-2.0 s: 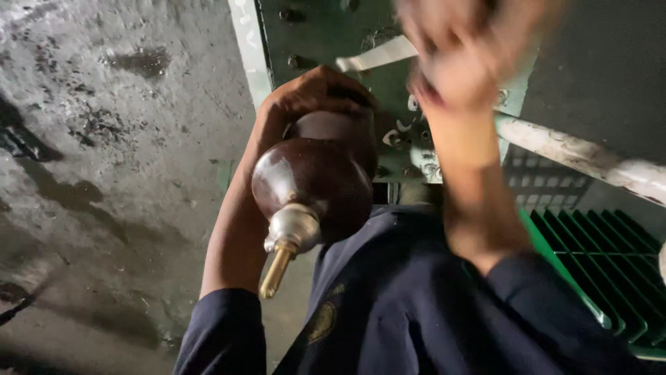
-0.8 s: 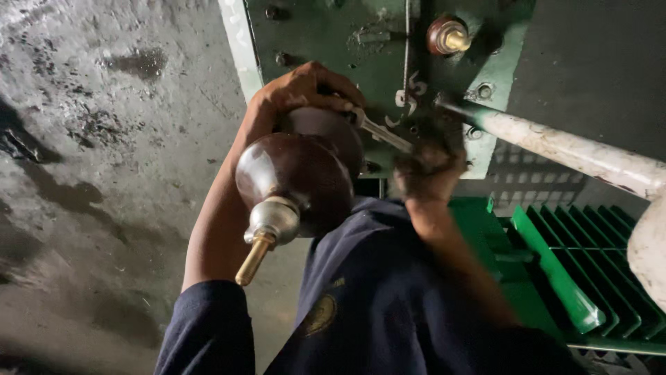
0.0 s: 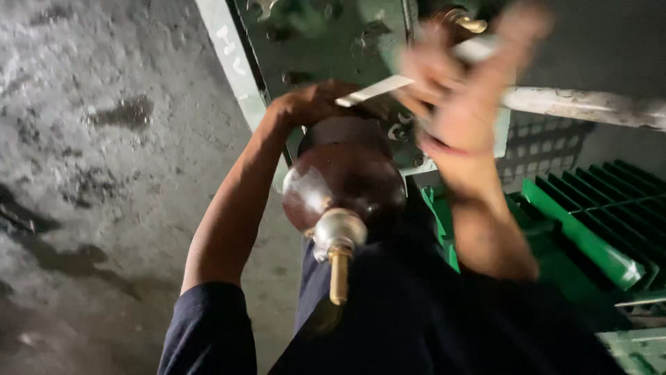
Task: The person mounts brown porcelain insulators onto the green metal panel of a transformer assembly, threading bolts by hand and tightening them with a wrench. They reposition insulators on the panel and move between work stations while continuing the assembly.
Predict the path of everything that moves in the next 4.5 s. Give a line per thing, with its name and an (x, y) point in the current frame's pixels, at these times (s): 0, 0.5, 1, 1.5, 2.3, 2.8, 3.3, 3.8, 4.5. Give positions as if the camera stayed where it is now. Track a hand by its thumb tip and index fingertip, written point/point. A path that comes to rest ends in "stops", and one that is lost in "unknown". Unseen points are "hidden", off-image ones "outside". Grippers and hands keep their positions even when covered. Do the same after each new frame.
silver open-ended wrench: (404, 79) (432, 132) (401, 150) (396, 84) (312, 67) (433, 130) (411, 145) (284, 80) (484, 176)
left hand: (356, 112)/(361, 97) (354, 122)/(371, 109) (347, 124)/(366, 113) (337, 130)/(354, 118) (338, 112)/(350, 101) (357, 129)/(373, 115) (366, 120)/(378, 111) (294, 89)/(335, 100) (356, 112)/(383, 118)
right hand: (493, 37)/(434, 85) (509, 135)/(475, 144) (452, 159)/(421, 151) (423, 83)/(396, 91) (310, 73)/(303, 71) (509, 128)/(470, 132) (466, 153)/(437, 148) (293, 93)/(297, 104) (486, 166)/(473, 178)

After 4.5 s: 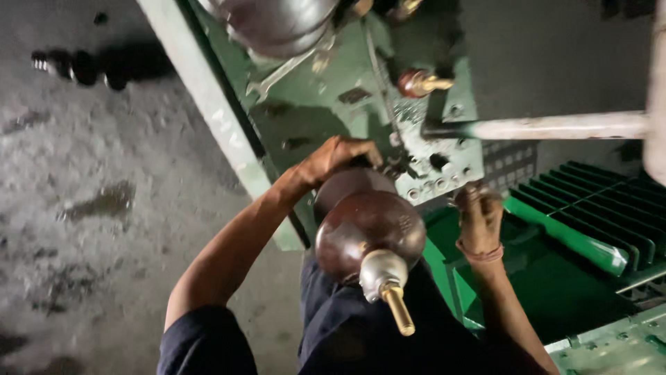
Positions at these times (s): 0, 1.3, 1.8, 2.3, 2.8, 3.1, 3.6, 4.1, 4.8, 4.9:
silver open-ended wrench: (473, 198) (427, 202) (435, 197) (464, 195) (422, 183) (411, 177) (404, 186) (307, 147) (418, 175) (412, 178)
left hand: (355, 163)/(375, 164) (349, 165)/(365, 165) (360, 153)/(374, 156) (346, 158)/(365, 169) (343, 157)/(370, 167) (346, 187)/(364, 171) (361, 175)/(371, 167) (336, 172)/(351, 159) (349, 177)/(362, 164) (350, 176)/(360, 163)
right hand: (473, 189)/(464, 201) (413, 196)/(408, 203) (424, 192)/(418, 194) (524, 198)/(474, 212) (500, 176)/(447, 191) (475, 166)/(429, 183) (464, 171)/(412, 173) (320, 159)/(316, 164) (474, 172)/(437, 178) (465, 174)/(431, 182)

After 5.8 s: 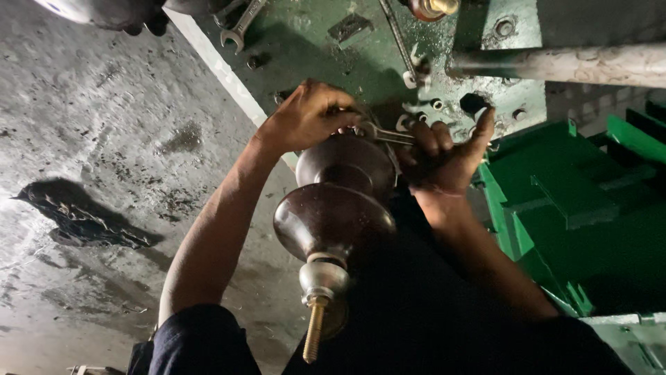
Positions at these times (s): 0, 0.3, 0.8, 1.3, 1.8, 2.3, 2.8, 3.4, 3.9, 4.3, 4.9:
silver open-ended wrench: (414, 141) (415, 136) (424, 126) (424, 139) (430, 142) (306, 85) (455, 119) (409, 126) (415, 103) (323, 84) (421, 129)
left hand: (360, 116)/(362, 110) (365, 123)/(363, 115) (370, 119)/(366, 109) (370, 113)/(372, 100) (371, 113)/(376, 107) (336, 124)/(338, 99) (355, 118)/(363, 109) (349, 111)/(350, 102) (345, 109)/(349, 103) (336, 119)/(342, 108) (356, 118)/(355, 113)
right hand: (495, 117)/(449, 154) (491, 101)/(453, 135) (523, 108)/(463, 130) (517, 118)/(460, 152) (487, 124)/(445, 140) (281, 69)/(293, 81) (565, 93)/(509, 114) (476, 116)/(442, 133) (480, 72)/(452, 92) (305, 22)/(298, 38) (492, 117)/(459, 135)

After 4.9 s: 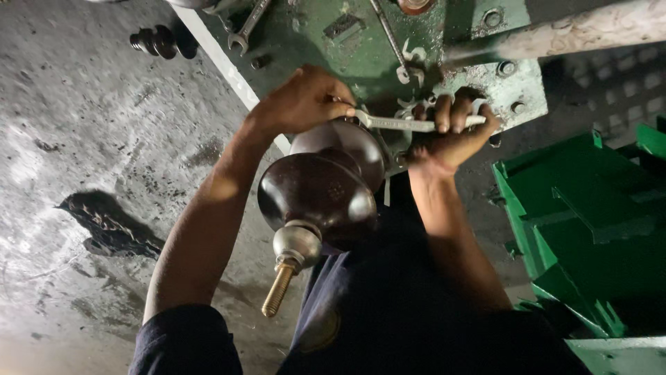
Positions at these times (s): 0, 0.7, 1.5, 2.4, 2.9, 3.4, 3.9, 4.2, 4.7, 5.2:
silver open-ended wrench: (418, 125) (403, 155) (271, 104) (407, 143) (403, 89) (445, 76) (413, 138) (408, 147) (288, 81) (424, 121)
left hand: (352, 113)/(351, 109) (365, 114)/(360, 110) (309, 96)/(313, 94) (358, 114)/(357, 105) (337, 103)/(347, 100) (347, 108)/(352, 99) (355, 112)/(355, 105) (354, 112)/(357, 106) (309, 109)/(309, 103) (355, 112)/(355, 105)
right hand: (489, 108)/(458, 130) (456, 165)/(415, 152) (236, 73)/(237, 85) (470, 150)/(436, 152) (423, 43)/(397, 55) (515, 41)/(522, 20) (476, 134)/(446, 143) (471, 156)/(445, 146) (257, 54)/(286, 79) (505, 100)/(469, 124)

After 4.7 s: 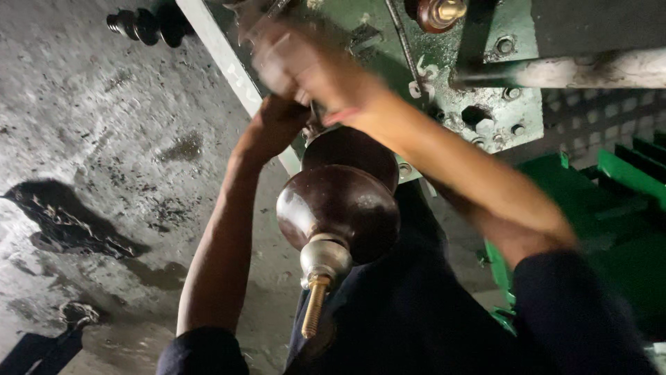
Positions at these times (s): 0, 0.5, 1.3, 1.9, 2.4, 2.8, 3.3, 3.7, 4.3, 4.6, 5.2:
silver open-ended wrench: (307, 89) (428, 137) (299, 85) (439, 140) (406, 158) (403, 162) (271, 117) (453, 120) (423, 142) (397, 160) (334, 50)
left hand: (313, 115)/(312, 109) (362, 123)/(362, 116) (310, 96)/(314, 91) (353, 121)/(362, 116) (367, 123)/(365, 116) (374, 125)/(375, 116) (293, 110)/(293, 104) (364, 121)/(368, 113) (361, 119)/(363, 111) (363, 122)/(363, 115) (341, 122)/(348, 115)
right hand: (280, 59)/(303, 86) (507, 124)/(471, 144) (305, 52)/(305, 61) (523, 123)/(487, 143) (460, 162)/(438, 163) (452, 177)/(429, 171) (231, 97)/(250, 112) (551, 102)/(512, 107) (494, 136)/(457, 151) (451, 174)/(426, 174) (322, 49)/(313, 37)

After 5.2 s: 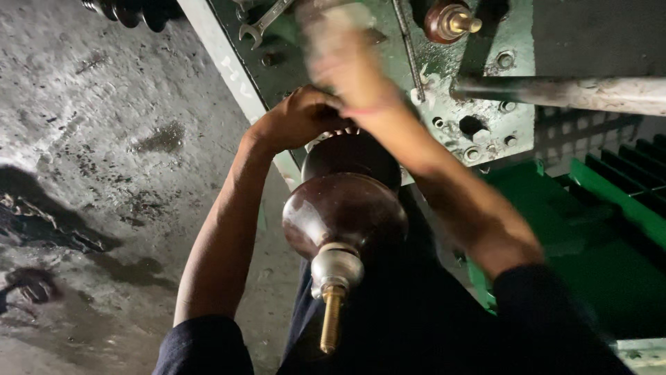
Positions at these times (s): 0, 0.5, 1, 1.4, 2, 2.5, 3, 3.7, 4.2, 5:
silver open-ended wrench: (338, 52) (486, 136) (481, 199) (463, 194) (425, 224) (433, 260) (414, 282) (345, 186) (327, 174) (384, 188)
left hand: (339, 124)/(346, 117) (365, 130)/(351, 107) (336, 112)/(325, 100) (332, 110)/(306, 101) (326, 175)/(323, 165) (371, 154)/(359, 141) (394, 161)/(379, 154) (356, 155)/(364, 148) (356, 154)/(356, 124) (362, 149)/(355, 135)
right hand: (326, 50)/(316, 36) (591, 116)/(522, 138) (542, 182)/(501, 196) (543, 180)/(495, 189) (398, 219)/(410, 225) (459, 247)/(446, 255) (426, 285)/(426, 276) (358, 195)/(360, 187) (411, 208)/(419, 205) (430, 202)/(442, 194)

